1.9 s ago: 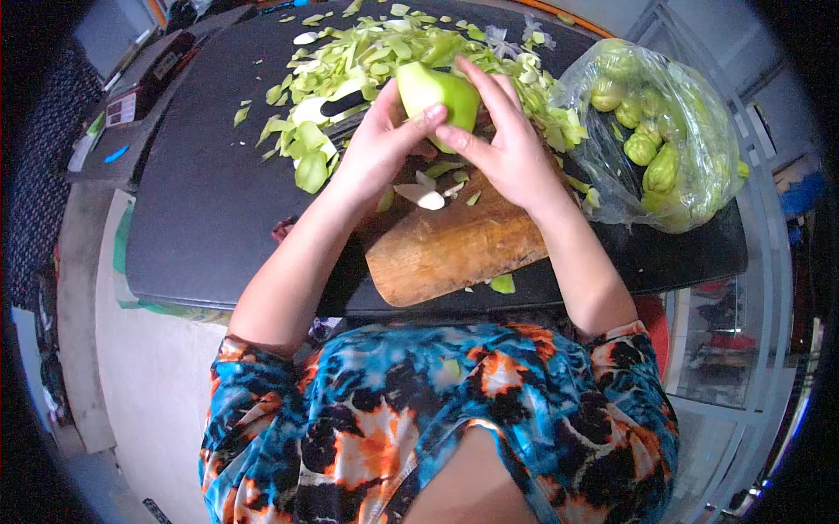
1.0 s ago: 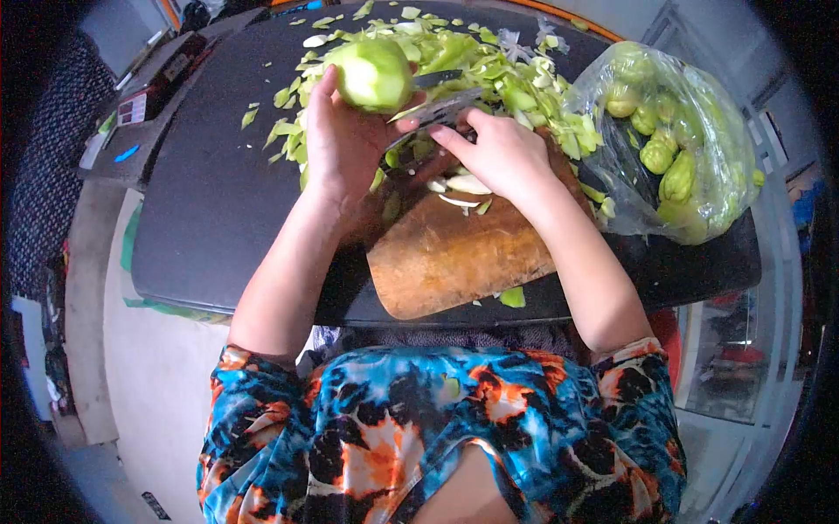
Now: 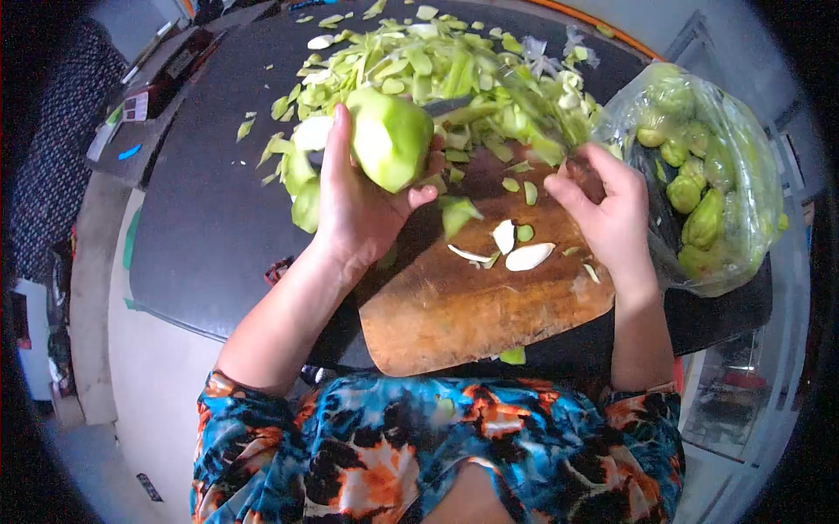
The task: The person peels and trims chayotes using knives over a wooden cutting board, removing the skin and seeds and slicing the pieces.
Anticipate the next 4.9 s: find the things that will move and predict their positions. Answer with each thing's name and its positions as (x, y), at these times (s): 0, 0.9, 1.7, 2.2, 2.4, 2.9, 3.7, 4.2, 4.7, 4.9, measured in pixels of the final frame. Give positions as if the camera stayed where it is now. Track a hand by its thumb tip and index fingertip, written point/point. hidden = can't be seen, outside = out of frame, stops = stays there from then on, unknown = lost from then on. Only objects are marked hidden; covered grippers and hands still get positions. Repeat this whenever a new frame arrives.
peeled green chayote: (391, 138) (404, 153) (397, 147) (385, 159) (376, 164) (396, 163) (377, 164) (396, 133) (410, 148) (410, 144)
striped cleaver with wooden handle: (535, 115) (445, 241) (441, 236) (559, 102) (473, 192) (529, 130) (484, 194) (475, 216) (458, 245) (460, 234)
left hand: (332, 106)/(412, 108) (349, 120)/(424, 130) (340, 116)/(433, 131) (326, 121)/(419, 147) (331, 124)/(405, 134) (335, 123)/(425, 151) (318, 134)/(411, 139) (347, 128)/(418, 132) (355, 122)/(436, 132) (357, 123)/(434, 133)
right hand: (541, 188)/(567, 173) (468, 307)/(520, 262) (472, 297)/(532, 259) (565, 144)/(587, 168) (497, 267)/(550, 247) (528, 173)/(560, 188) (476, 265)/(527, 243) (500, 285)/(549, 250) (480, 315)/(541, 261) (481, 305)/(541, 258)

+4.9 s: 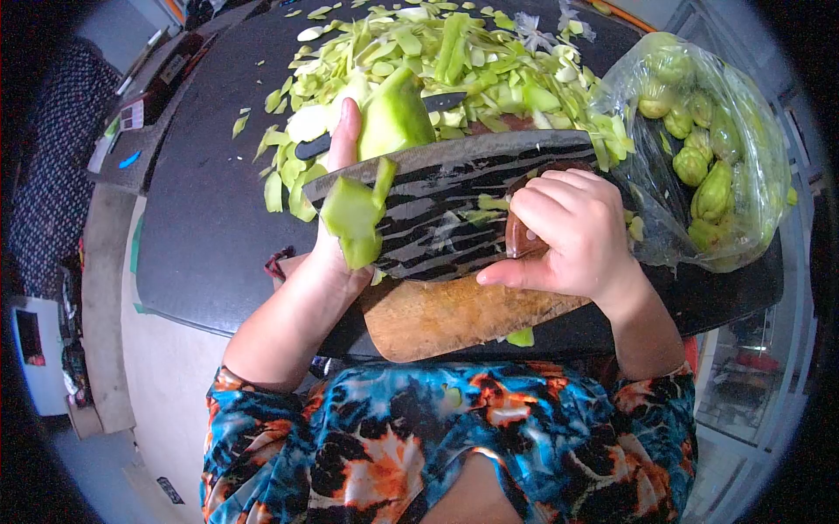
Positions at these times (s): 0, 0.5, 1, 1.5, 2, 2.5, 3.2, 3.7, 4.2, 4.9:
peeled green chayote: (396, 121) (381, 131) (381, 137) (390, 102) (375, 135) (367, 124) (368, 135) (379, 147) (391, 140) (389, 120)
striped cleaver with wooden handle: (446, 206) (501, 103) (484, 134) (442, 189) (478, 123) (432, 218) (523, 76) (460, 163) (504, 110) (446, 198)
left hand: (338, 102)/(422, 108) (320, 107)/(389, 106) (322, 109)/(391, 106) (334, 117)/(396, 106) (319, 112)/(403, 114) (310, 109)/(404, 114) (311, 113)/(413, 118) (322, 118)/(410, 118) (328, 117)/(418, 130) (338, 123)/(410, 113)
right hand: (479, 282)/(541, 230) (521, 180)/(567, 179) (493, 208)/(543, 198) (486, 261)/(540, 229) (515, 205)/(555, 197) (469, 295)/(525, 245) (543, 136)/(573, 155) (490, 245)/(549, 210) (501, 173)/(549, 174) (485, 273)/(542, 227)

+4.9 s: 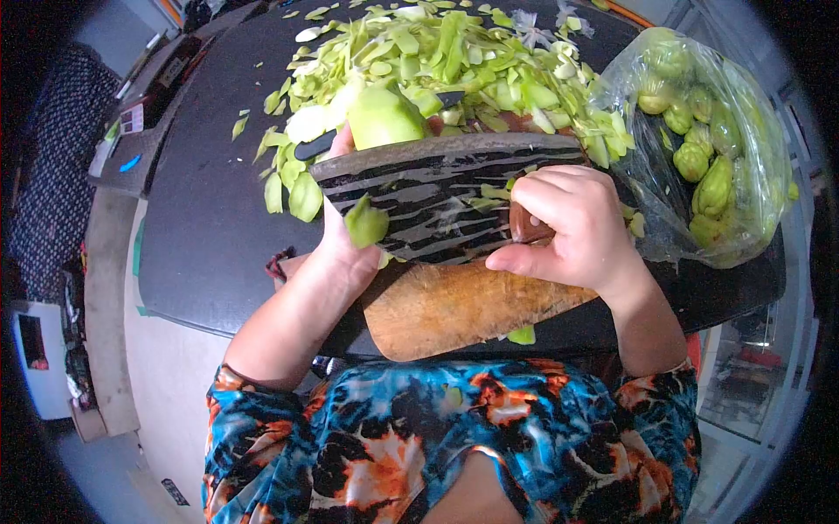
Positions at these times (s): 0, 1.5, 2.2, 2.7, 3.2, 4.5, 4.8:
peeled green chayote: (387, 119) (371, 126) (399, 159) (376, 91) (394, 138) (375, 130) (372, 130)
striped cleaver with wooden handle: (443, 196) (434, 213) (503, 104) (463, 163) (486, 114) (439, 196) (437, 197)
left hand: (336, 123)/(407, 113) (310, 112)/(394, 108) (327, 126)/(403, 119) (396, 144)/(394, 110) (369, 101)/(407, 109) (319, 108)/(404, 109) (316, 111)/(401, 112)
right hand: (484, 272)/(540, 225) (474, 292)/(538, 237) (509, 158)/(553, 168) (498, 242)/(552, 214) (522, 187)/(559, 183) (468, 261)/(525, 221) (465, 267)/(520, 223)

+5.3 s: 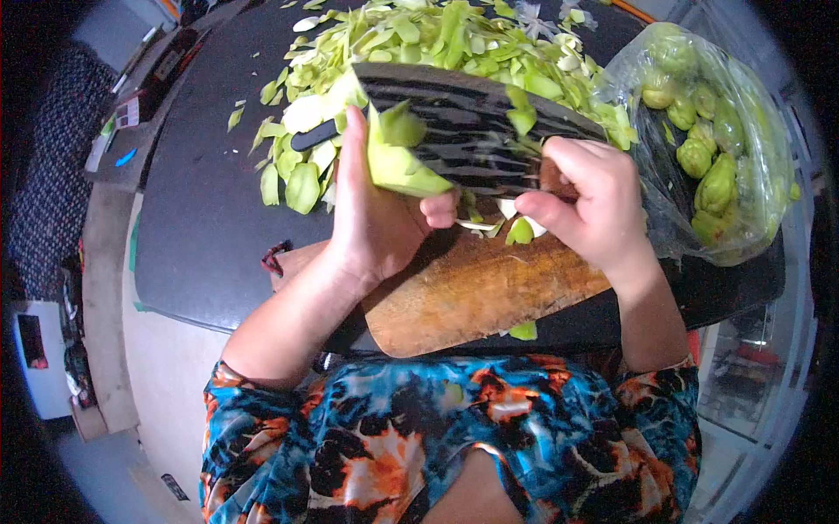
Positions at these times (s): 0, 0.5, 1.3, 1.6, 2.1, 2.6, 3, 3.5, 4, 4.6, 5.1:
peeled green chayote: (396, 157) (392, 131) (449, 172) (382, 92) (440, 194) (390, 158) (413, 107) (416, 115) (420, 117) (426, 107) (471, 193)
striped cleaver with wooden handle: (469, 131) (431, 220) (497, 103) (461, 156) (484, 133) (470, 147) (454, 187) (452, 198) (452, 205) (456, 185) (497, 93)
left hand: (344, 113)/(438, 130) (330, 101)/(411, 97) (376, 124)/(464, 145) (332, 105)/(429, 112) (382, 142)/(447, 155) (340, 103)/(422, 112) (357, 98)/(447, 114) (344, 94)/(455, 96) (347, 96)/(468, 105) (367, 110)/(451, 117) (414, 126)/(487, 151)
right hand: (502, 210)/(558, 190) (471, 288)/(526, 235) (512, 156)/(552, 165) (497, 232)/(551, 204) (489, 210)/(545, 190) (508, 219)/(559, 193) (494, 259)/(556, 216) (497, 270)/(553, 222) (499, 276)/(559, 224) (489, 256)/(546, 219) (528, 155)/(567, 172)

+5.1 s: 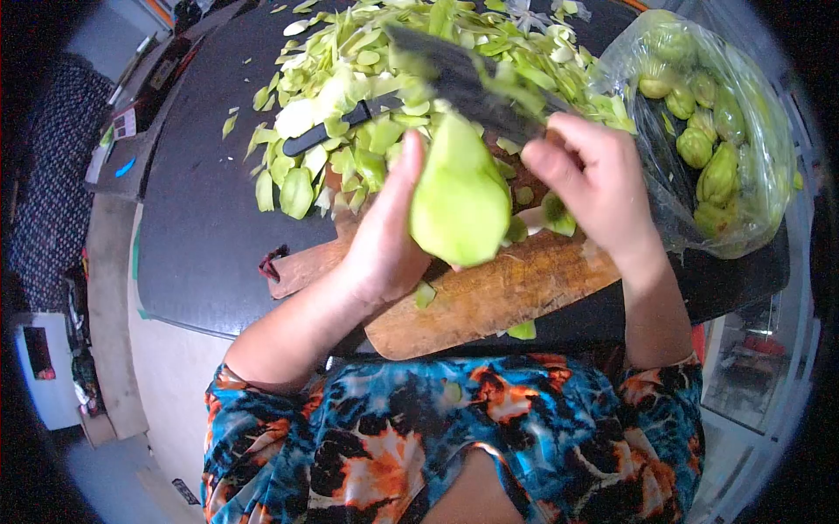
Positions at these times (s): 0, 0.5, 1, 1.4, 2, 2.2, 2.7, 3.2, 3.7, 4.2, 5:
peeled green chayote: (459, 194) (396, 120) (388, 135) (391, 126) (380, 145) (382, 117) (386, 138) (393, 140) (393, 103) (359, 125) (410, 88)
striped cleaver with wooden handle: (482, 89) (419, 236) (414, 243) (415, 225) (469, 124) (432, 205) (487, 101) (519, 67) (457, 178) (478, 113) (465, 170)
left hand: (397, 128)/(476, 149) (337, 102)/(434, 110) (328, 114)/(409, 113) (347, 110)/(438, 112) (316, 105)/(384, 107) (334, 103)/(446, 112) (328, 104)/(393, 113) (339, 102)/(399, 113) (342, 106)/(391, 102) (319, 104)/(379, 111) (391, 117)/(397, 85)
right hand: (516, 153)/(560, 168) (475, 304)/(535, 244) (462, 312)/(515, 258) (455, 296)/(517, 241) (509, 203)/(565, 185) (482, 286)/(550, 226) (519, 177)/(571, 172) (538, 117)/(585, 137) (501, 241)/(555, 203) (517, 182)/(564, 172) (513, 245)/(574, 202)

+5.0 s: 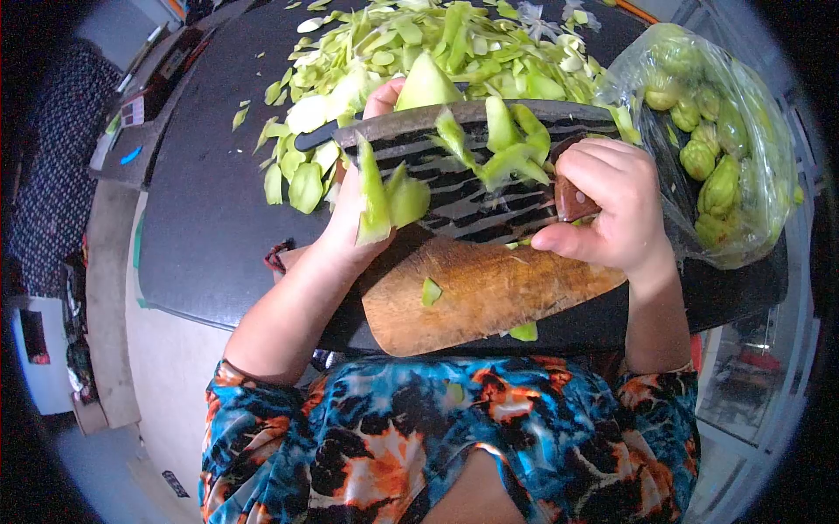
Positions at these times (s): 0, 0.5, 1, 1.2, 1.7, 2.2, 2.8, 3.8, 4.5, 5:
peeled green chayote: (427, 89) (435, 118) (445, 140) (420, 121) (431, 278) (552, 167) (487, 222) (490, 230) (493, 241) (516, 286)
striped cleaver with wooden handle: (478, 170) (455, 221) (534, 71) (548, 99) (595, 203) (685, 143) (561, 223) (532, 233) (532, 231) (656, 134)
left hand: (409, 116)/(414, 85) (445, 136)/(426, 99) (475, 185)/(418, 105) (460, 163)/(395, 98) (441, 341)/(432, 233) (550, 210)/(542, 138) (470, 257)/(461, 185) (475, 264)/(478, 195) (481, 251)/(484, 179) (509, 324)/(516, 246)
right hand: (522, 244)/(581, 205) (527, 292)/(586, 235) (580, 117)/(610, 147) (597, 149)/(617, 169) (635, 261)/(655, 238) (657, 147)/(663, 47) (637, 259)/(642, 241) (589, 259)/(612, 250) (571, 256)/(586, 248) (698, 147)/(683, 156)

